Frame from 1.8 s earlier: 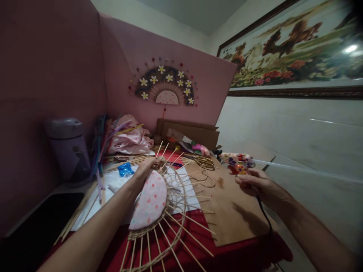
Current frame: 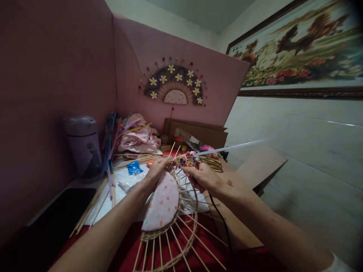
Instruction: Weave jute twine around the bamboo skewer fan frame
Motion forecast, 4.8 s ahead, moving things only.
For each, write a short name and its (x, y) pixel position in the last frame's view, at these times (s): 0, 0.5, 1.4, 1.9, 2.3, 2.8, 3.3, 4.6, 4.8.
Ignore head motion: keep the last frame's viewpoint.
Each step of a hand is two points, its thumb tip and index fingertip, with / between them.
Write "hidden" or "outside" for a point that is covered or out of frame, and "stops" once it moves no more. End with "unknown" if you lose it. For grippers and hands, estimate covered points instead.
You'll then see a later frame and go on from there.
right hand: (184, 168)/(191, 178) (182, 168)/(187, 179) (180, 169)/(185, 179) (181, 169)/(185, 181) (186, 175)/(185, 181) (201, 196)/(195, 179) (200, 193)/(195, 179) (195, 189)/(193, 181) (199, 203)/(194, 189)

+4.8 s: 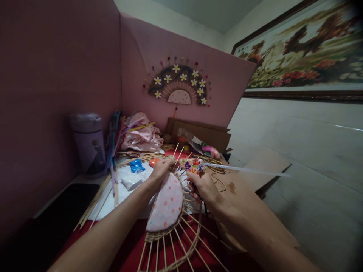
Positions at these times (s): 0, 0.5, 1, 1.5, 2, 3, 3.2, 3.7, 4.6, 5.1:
floral patterned hot glue gun: (194, 167) (193, 167) (192, 167) (194, 167) (219, 160) (238, 186) (241, 190) stops
right hand: (203, 203)/(198, 189) (187, 171)/(185, 180) (189, 170)/(183, 176) (202, 197)/(200, 183) (212, 162)/(214, 173) (219, 175)/(214, 175) (193, 173)/(186, 169) (184, 171)/(180, 166) (188, 168)/(182, 164) (210, 156)/(213, 160)

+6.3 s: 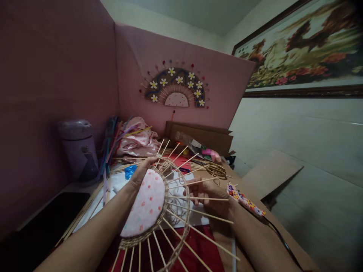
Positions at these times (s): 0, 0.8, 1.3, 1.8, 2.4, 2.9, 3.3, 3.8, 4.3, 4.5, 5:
bamboo skewer fan frame with pink dotted center and woven twine: (162, 209) (170, 215) stops
left hand: (158, 159)/(163, 159) (165, 164)/(170, 167) (167, 164)/(168, 169) unknown
right hand: (194, 182)/(186, 186) (188, 187)/(176, 196) stops

